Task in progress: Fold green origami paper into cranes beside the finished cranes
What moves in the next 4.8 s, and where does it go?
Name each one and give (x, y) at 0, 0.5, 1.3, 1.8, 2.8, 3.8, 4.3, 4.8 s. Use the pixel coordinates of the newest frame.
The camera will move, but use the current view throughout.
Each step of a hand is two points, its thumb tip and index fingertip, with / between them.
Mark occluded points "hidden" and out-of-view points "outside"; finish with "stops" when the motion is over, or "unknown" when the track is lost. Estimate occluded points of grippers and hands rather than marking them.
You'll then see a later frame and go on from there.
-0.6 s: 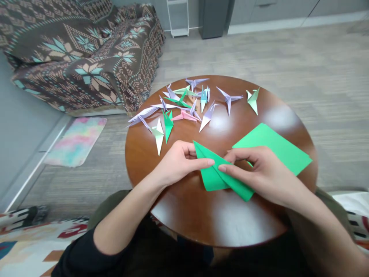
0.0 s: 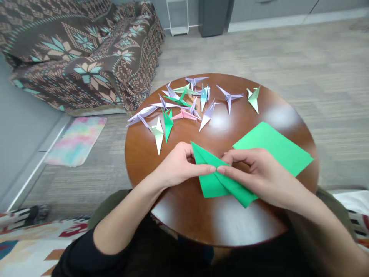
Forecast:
creased green origami paper: (220, 178) (222, 179) (229, 192) (237, 196) (226, 185) (229, 192) (216, 167) (215, 153)
left hand: (223, 179)/(214, 173) (221, 175)/(217, 169) (207, 170)/(205, 170) (201, 163)/(201, 161) (215, 177)/(213, 175) (203, 157)/(199, 155) (214, 160)/(202, 164) (205, 142)/(194, 147)
right hand: (216, 169)/(224, 181) (215, 172)/(224, 179) (220, 181)/(234, 190) (228, 184)/(246, 192) (214, 176)/(226, 183) (218, 182)/(236, 190) (219, 156)/(222, 151) (226, 154)/(233, 135)

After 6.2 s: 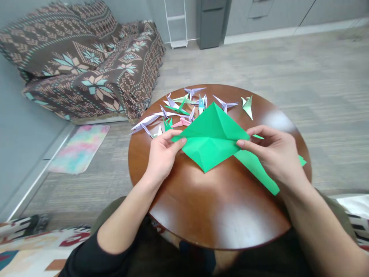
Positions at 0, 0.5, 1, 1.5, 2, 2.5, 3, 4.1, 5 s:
creased green origami paper: (212, 138) (218, 146) (221, 190) (208, 195) (208, 176) (202, 175) (208, 177) (194, 146) (192, 147)
left hand: (189, 140)/(185, 135) (189, 144)/(190, 140) (214, 179)/(222, 174) (213, 187)/(211, 170) (225, 197)/(208, 171) (206, 186)/(209, 173) (207, 178)/(202, 179) (208, 162)/(173, 114) (188, 139)/(180, 144)
right hand: (235, 141)/(244, 138) (241, 139)/(244, 132) (232, 158)/(233, 168) (224, 184)/(223, 184) (214, 173)/(215, 172) (217, 173)/(209, 173) (216, 173)/(215, 173) (225, 155)/(221, 150) (229, 149)/(230, 149)

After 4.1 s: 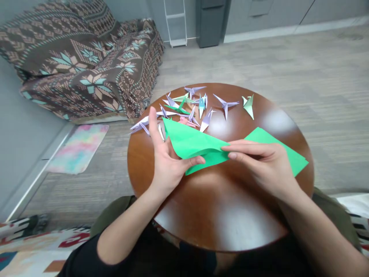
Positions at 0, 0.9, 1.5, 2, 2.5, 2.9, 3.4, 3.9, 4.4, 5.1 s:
creased green origami paper: (195, 146) (192, 147) (204, 155) (205, 179) (206, 174) (210, 177) (206, 175) (205, 170) (193, 173) (197, 168)
left hand: (210, 163)/(173, 113) (188, 139)/(181, 144) unknown
right hand: (227, 156)/(222, 150) (231, 149)/(232, 149) (222, 156)/(229, 161) (215, 169)/(224, 172) (224, 157)/(224, 147) (219, 163)/(223, 167) (221, 160)/(224, 163) (231, 150)/(230, 149) (221, 162)/(225, 164) (218, 169)/(221, 163)

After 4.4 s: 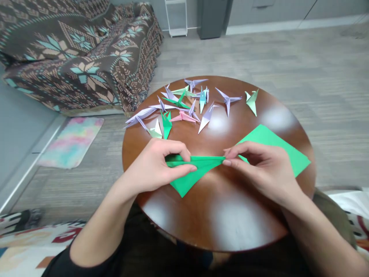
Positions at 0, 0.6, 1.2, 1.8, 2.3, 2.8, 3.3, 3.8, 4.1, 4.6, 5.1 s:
creased green origami paper: (193, 172) (197, 167) (212, 203) (236, 203) (239, 206) (236, 203) (236, 207) (232, 206) (230, 208) (231, 213) (232, 211)
left hand: (195, 168)/(187, 170) (197, 168)/(193, 169) (225, 181)/(218, 183) (231, 163)/(215, 161) (215, 162)/(208, 161) (227, 165)/(212, 160) (224, 152)/(211, 158) (228, 166)/(215, 164) (228, 166)/(217, 165) (230, 167)/(216, 165) (227, 159)/(212, 163)
right hand: (223, 160)/(228, 162) (220, 167)/(224, 162) (221, 169)/(234, 156) (220, 170)/(228, 176) (216, 174)/(225, 180) (215, 170)/(222, 176) (214, 174)/(225, 181) (214, 174)/(225, 182) (213, 175)/(223, 185) (212, 178)/(221, 186) (211, 179)/(225, 188)

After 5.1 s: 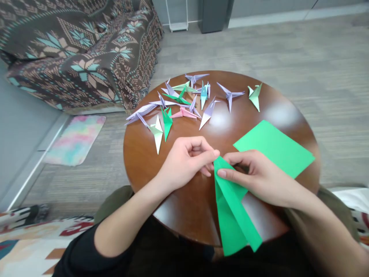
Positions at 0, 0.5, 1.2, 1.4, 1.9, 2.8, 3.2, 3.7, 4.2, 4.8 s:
creased green origami paper: (233, 207) (234, 206) (234, 197) (234, 198) (235, 201) (234, 203) (234, 203) (234, 198) stops
left hand: (228, 155)/(213, 159) (231, 164)/(217, 160) (232, 161)/(216, 161) (232, 162)/(216, 162) (227, 153)/(213, 155) (221, 144)/(213, 152) (226, 157)/(215, 154) (232, 165)/(216, 164) (234, 167)/(217, 169) (235, 166)/(218, 173)
right hand: (212, 175)/(226, 184) (212, 171)/(221, 181) (214, 169)/(224, 177) (214, 169)/(224, 177) (214, 173)/(223, 180) (214, 174)/(222, 182) (214, 174)/(220, 180) (215, 170)/(220, 178) (214, 168)/(224, 177) (216, 167)/(225, 175)

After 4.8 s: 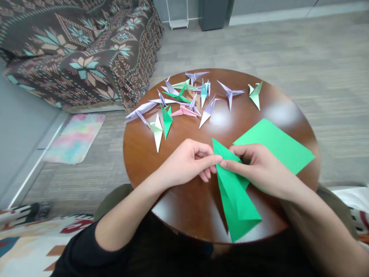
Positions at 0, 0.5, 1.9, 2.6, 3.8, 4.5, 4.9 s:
creased green origami paper: (234, 193) (230, 186) (230, 194) (230, 194) (224, 198) (224, 194) (219, 187)
left hand: (234, 164)/(218, 171) (232, 161)/(216, 170) (228, 165)/(213, 164) (220, 161)/(210, 162) (213, 173)/(208, 174) (204, 152)/(202, 157) (223, 173)/(216, 174)
right hand: (215, 165)/(225, 173) (216, 165)/(222, 172) (216, 173)/(221, 178) (228, 172)/(235, 177) (224, 181)/(231, 187) (223, 178)/(232, 185) (222, 171)/(225, 179)

